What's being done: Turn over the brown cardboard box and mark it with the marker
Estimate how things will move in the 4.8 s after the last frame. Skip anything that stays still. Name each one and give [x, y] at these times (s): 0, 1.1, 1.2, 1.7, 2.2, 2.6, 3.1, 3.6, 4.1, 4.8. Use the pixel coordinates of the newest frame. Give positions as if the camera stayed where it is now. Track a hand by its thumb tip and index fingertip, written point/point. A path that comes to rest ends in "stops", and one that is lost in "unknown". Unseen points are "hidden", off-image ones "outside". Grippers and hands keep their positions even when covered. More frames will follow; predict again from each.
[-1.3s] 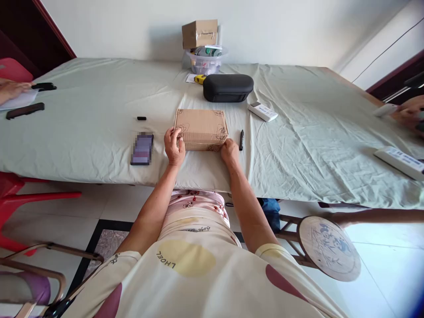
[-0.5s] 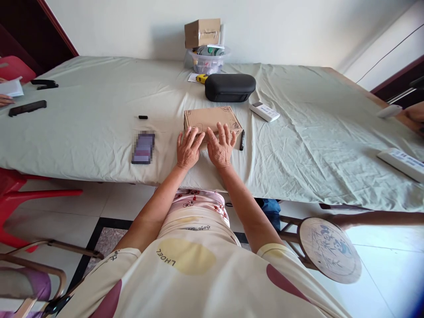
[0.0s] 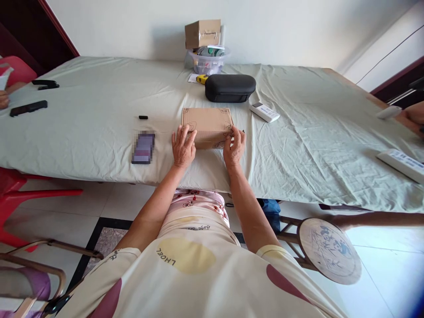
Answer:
brown cardboard box with marker doodles: [207, 127] [198, 126] [198, 126] [196, 123] [199, 122] stops
left hand: [194, 143]/[196, 132] [193, 141]/[185, 127] [194, 140]/[185, 127] [203, 147]/[195, 130] [200, 144]/[197, 133] [198, 142]/[198, 134] [189, 139]/[191, 131] [184, 138]/[186, 131] [180, 137]/[178, 127] [196, 146]/[180, 129]
right hand: [229, 137]/[229, 125] [212, 147]/[216, 141] [211, 148]/[215, 142] [199, 153]/[201, 151] [202, 147]/[201, 135] [218, 137]/[224, 125] [215, 141]/[222, 127] [213, 142]/[212, 142] [212, 144]/[212, 139] [203, 146]/[212, 140]

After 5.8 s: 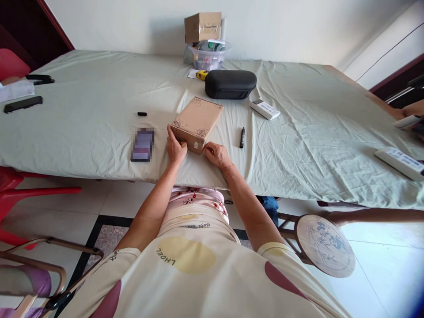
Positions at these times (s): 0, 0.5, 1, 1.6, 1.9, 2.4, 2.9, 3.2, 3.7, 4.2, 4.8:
left hand: [180, 144]/[167, 126] [194, 138]/[188, 126] [200, 141]/[196, 132] [188, 136]/[185, 128] [184, 135]/[181, 127] [180, 132]/[172, 122] [199, 142]/[175, 125] [194, 138]/[169, 123] [178, 135]/[168, 125] [183, 133]/[170, 122] [183, 139]/[171, 129]
right hand: [204, 149]/[202, 151] [208, 141]/[210, 128] [202, 143]/[204, 128] [218, 136]/[230, 119] [217, 138]/[227, 123] [216, 138]/[228, 123] [206, 139]/[228, 122] [213, 136]/[229, 121] [232, 132]/[229, 131] [221, 135]/[230, 120] [213, 144]/[216, 134]

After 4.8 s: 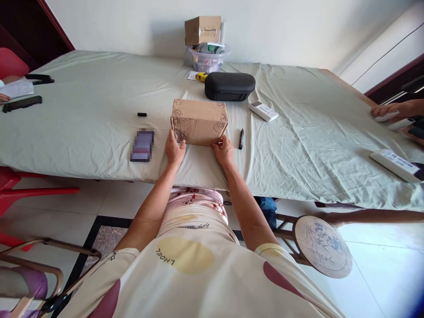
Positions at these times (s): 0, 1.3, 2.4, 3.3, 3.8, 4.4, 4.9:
left hand: [183, 140]/[171, 130] [182, 133]/[176, 131] [182, 143]/[175, 134] [192, 143]/[172, 125] [184, 142]/[169, 128] [180, 144]/[164, 129] [186, 135]/[171, 123]
right hand: [213, 145]/[215, 135] [226, 134]/[227, 128] [215, 146]/[218, 136] [213, 140]/[228, 124] [218, 136]/[219, 133] [214, 138]/[217, 125] [209, 143]/[206, 135]

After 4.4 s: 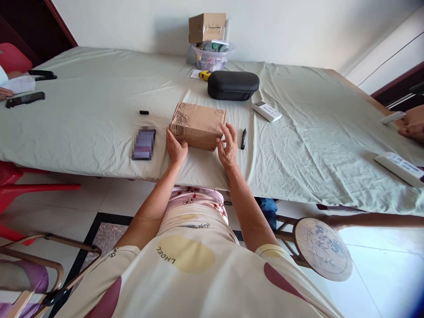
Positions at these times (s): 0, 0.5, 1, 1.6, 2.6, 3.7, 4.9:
brown cardboard box with marker doodles: [197, 125] [195, 127] [196, 124] [198, 124] [204, 119] stops
left hand: [181, 143]/[166, 127] [188, 134]/[174, 121] [193, 137]/[190, 125] [199, 141]/[191, 127] [192, 140]/[187, 125] [190, 135]/[187, 137] [204, 144]/[175, 124]
right hand: [216, 138]/[220, 125] [212, 143]/[209, 134] [203, 147]/[198, 137] [221, 138]/[223, 125] [230, 133]/[228, 132] [208, 143]/[212, 143] [199, 146]/[200, 131]

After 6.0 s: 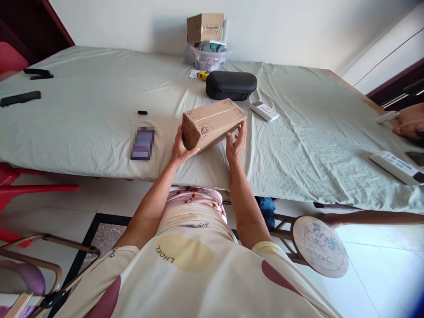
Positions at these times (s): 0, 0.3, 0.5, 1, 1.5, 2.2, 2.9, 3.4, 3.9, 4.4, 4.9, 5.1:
brown cardboard box with marker doodles: [212, 125] [209, 124] [205, 125] [207, 122] [204, 121] [202, 125] [200, 124] [204, 122] stops
right hand: [227, 133]/[242, 118] [226, 134]/[234, 122] [224, 135]/[231, 123] [219, 135]/[232, 123] [208, 138]/[223, 125] [227, 132]/[227, 129] [221, 133]/[219, 137] [226, 132]/[227, 132] [231, 137]/[229, 133] [229, 135]/[227, 127] [222, 136]/[226, 119] [221, 136]/[225, 119]

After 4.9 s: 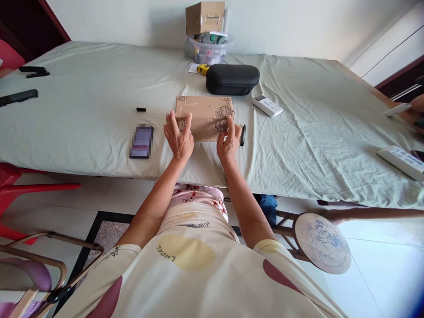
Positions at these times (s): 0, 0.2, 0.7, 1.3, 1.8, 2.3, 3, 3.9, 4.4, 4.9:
left hand: [189, 131]/[188, 114] [194, 130]/[195, 113] [219, 131]/[227, 119] [191, 133]/[186, 117] [184, 133]/[169, 117] [184, 134]/[171, 121] [182, 134]/[172, 123] [198, 139]/[202, 125] [202, 142]/[210, 130] [188, 137]/[188, 123]
right hand: [223, 133]/[227, 115] [222, 132]/[226, 115] [224, 132]/[227, 116] [220, 134]/[223, 116] [220, 134]/[223, 116] [220, 138]/[223, 123] [217, 140]/[221, 132] [223, 134]/[221, 126] [211, 136]/[209, 126] [220, 135]/[218, 124]

